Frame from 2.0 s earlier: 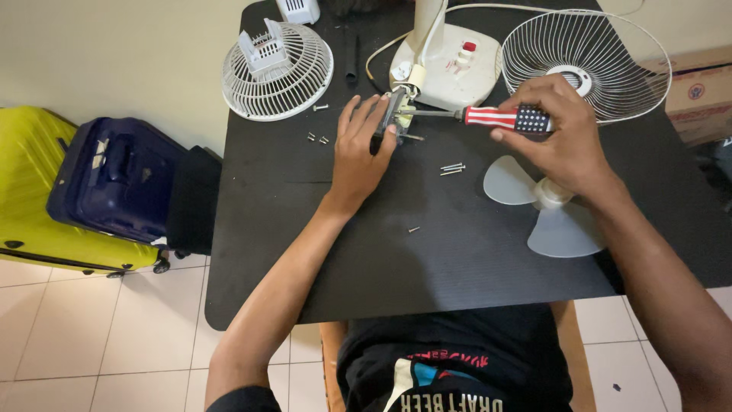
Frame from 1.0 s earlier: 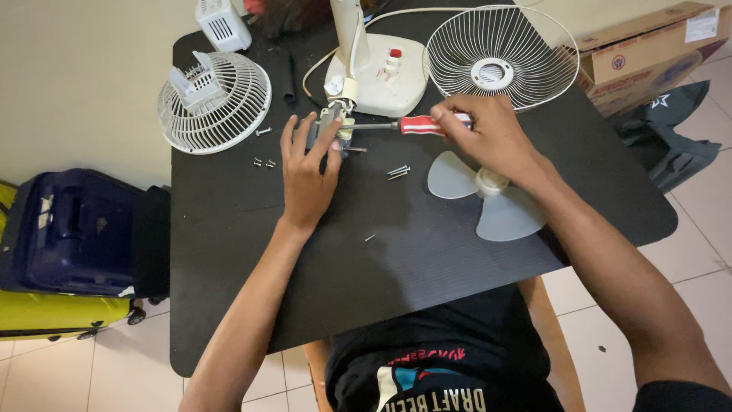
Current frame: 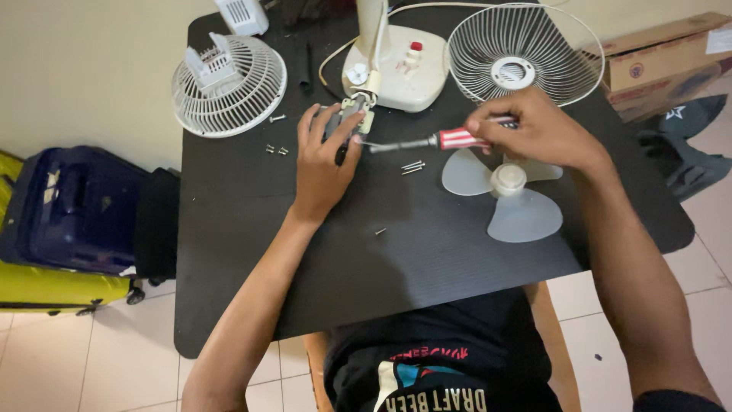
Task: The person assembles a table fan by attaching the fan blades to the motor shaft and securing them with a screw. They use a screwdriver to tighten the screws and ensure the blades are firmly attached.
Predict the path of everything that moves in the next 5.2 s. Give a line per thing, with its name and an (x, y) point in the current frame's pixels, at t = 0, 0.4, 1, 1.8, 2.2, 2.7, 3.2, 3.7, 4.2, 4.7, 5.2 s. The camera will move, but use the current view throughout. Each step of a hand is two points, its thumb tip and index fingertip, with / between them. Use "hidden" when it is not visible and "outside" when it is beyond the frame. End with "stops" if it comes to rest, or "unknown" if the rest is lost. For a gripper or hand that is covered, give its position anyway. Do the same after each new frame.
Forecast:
flag-pattern screwdriver: (448, 140) (404, 194) (385, 211) stops
long thin screw: hidden hidden hidden hidden hidden (372, 127) (377, 126) (390, 145) (411, 154) (392, 168) (392, 168)
left hand: (354, 139)/(360, 115) (357, 145)/(351, 116) (355, 148)/(349, 116) (360, 149)/(352, 115) (360, 148)/(353, 116) (360, 148)/(353, 116) (360, 147)/(352, 114) (363, 148)/(354, 114) (357, 152)/(352, 117) (358, 153)/(352, 118) (355, 158)/(354, 118)
right hand: (474, 129)/(468, 138) (421, 187)/(418, 184) (397, 235)/(407, 202) (366, 118)/(375, 131) (367, 129)/(376, 125) (374, 131)/(380, 122) (383, 129)/(391, 123) (407, 142)/(408, 141) (426, 150)/(428, 150) (390, 148)/(399, 138) (373, 156)/(377, 147)

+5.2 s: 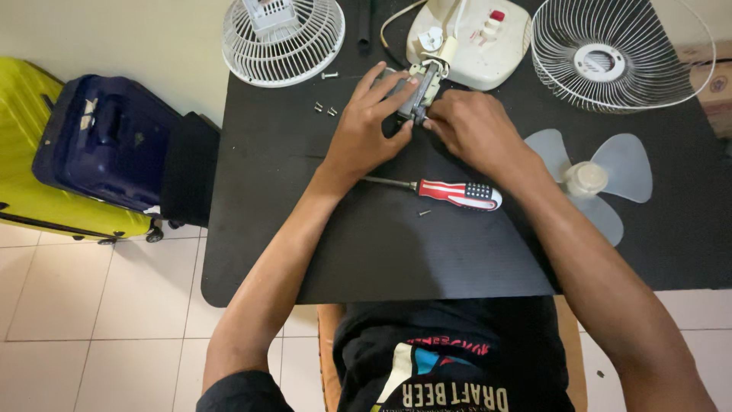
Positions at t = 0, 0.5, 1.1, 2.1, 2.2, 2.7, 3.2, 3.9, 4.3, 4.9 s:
left hand: (408, 125)/(418, 80) (408, 124)/(419, 81) (409, 125)/(417, 79) (411, 125)/(417, 79) (411, 125)/(417, 79) (409, 125)/(415, 80) (399, 118)/(414, 78) (407, 125)/(404, 69) (383, 118)/(384, 68) (377, 110)/(379, 78)

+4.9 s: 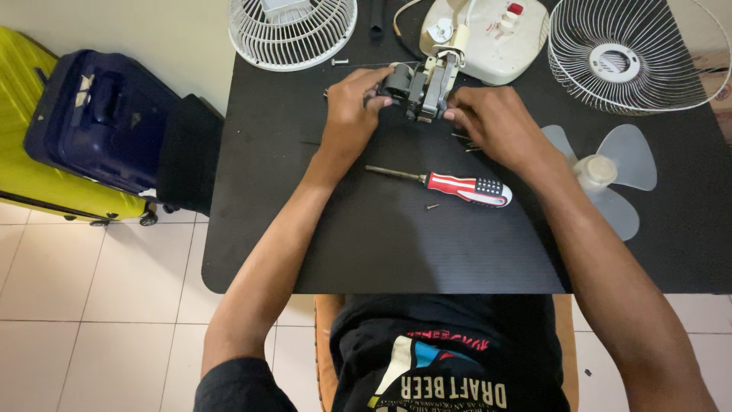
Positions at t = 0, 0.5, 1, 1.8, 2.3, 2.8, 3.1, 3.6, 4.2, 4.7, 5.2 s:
left hand: (386, 101)/(390, 68) (386, 98)/(393, 68) (396, 105)/(397, 73) (397, 105)/(396, 75) (395, 102)/(393, 75) (407, 103)/(397, 69) (408, 99)/(400, 69) (406, 93)/(399, 66) (411, 103)/(399, 73) (369, 60)/(364, 48) (334, 67)/(326, 66)
right hand: (445, 114)/(456, 110) (445, 114)/(455, 109) (455, 108)/(459, 107) (455, 113)/(459, 108) (455, 113)/(460, 105) (458, 114)/(463, 103) (457, 111)/(460, 103) (458, 107)/(460, 99) (457, 110)/(456, 99) (461, 87)/(468, 81) (432, 119)/(438, 112)

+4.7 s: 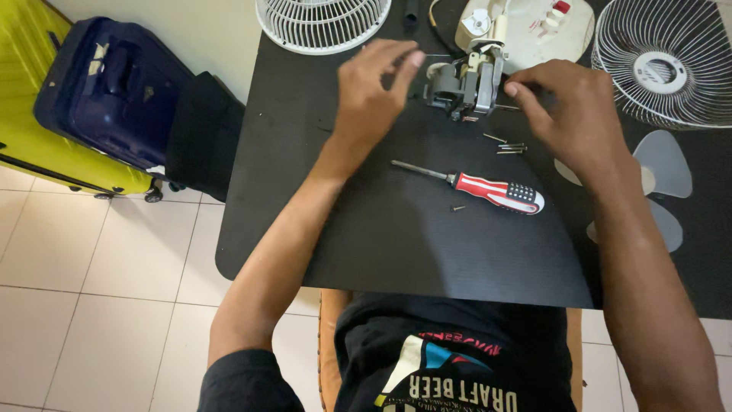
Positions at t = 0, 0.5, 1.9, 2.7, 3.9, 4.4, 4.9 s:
translucent three-blade fan propeller: (644, 180) (644, 180) (644, 180) (644, 180) (491, 95) (406, 77) (408, 79)
black cleaning brush: (412, 11) (412, 11) outside (697, 23) outside (560, 60) (581, 77)
grey metal fan motor: (469, 86) (486, 76) stops
left hand: (420, 54)/(415, 41) (380, 58)/(372, 57) (400, 28)/(412, 3) (627, 107)/(614, 41) (517, 94)/(526, 55) (382, 60)/(410, 57) (378, 63)/(408, 56)
right hand: (510, 90)/(517, 84) (478, 120)/(485, 114) (493, 107)/(500, 100) (680, 47)/(668, 29) outside (575, 71)/(598, 31) (615, 53)/(606, 52)

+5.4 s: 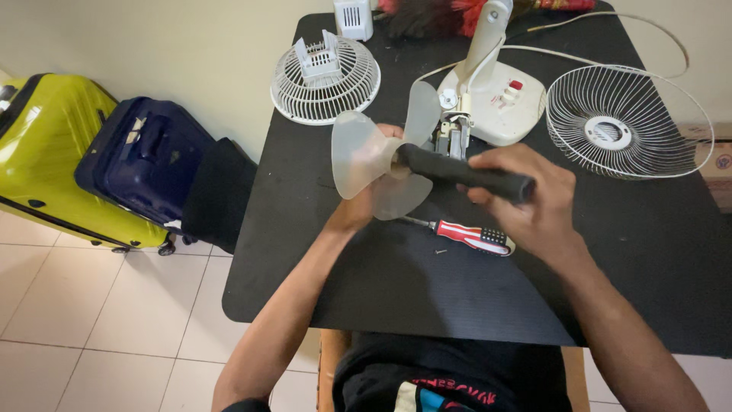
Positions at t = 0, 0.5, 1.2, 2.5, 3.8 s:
black cleaning brush: (463, 172) (463, 174) (460, 180) (501, 157) (531, 135)
left hand: (384, 145)/(400, 140) (385, 149)/(392, 137) (383, 150)/(386, 132) (401, 152)/(378, 122) (414, 176)/(398, 142)
right hand: (463, 191)/(476, 160) (472, 199)/(481, 167) (472, 204)/(469, 176) (528, 173)/(509, 142) (562, 170)/(547, 131)

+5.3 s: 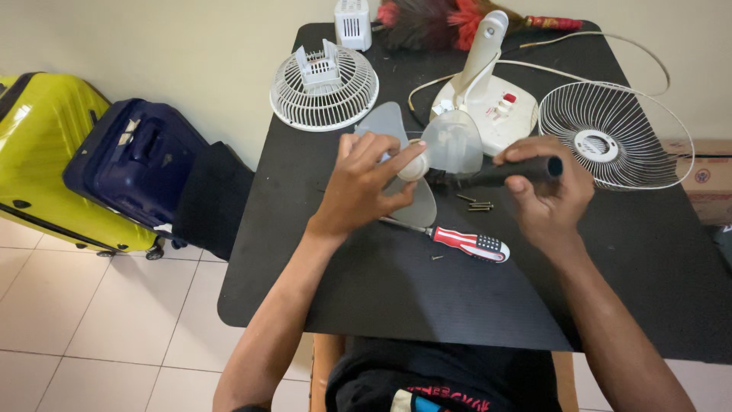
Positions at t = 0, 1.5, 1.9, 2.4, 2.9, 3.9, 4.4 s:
black cleaning brush: (498, 174) (473, 163) (477, 172) (467, 184) (479, 178) (458, 198) (467, 197)
left hand: (411, 185)/(424, 145) (404, 178)/(405, 141) (403, 177)/(405, 140) (407, 176)/(407, 139) (411, 179)/(410, 144) stops
right hand: (506, 181)/(513, 155) (470, 187)/(479, 170) (471, 194)/(484, 166) (467, 208)/(478, 173) (491, 208)/(504, 167) (466, 230)/(471, 193) (472, 222)/(479, 186)

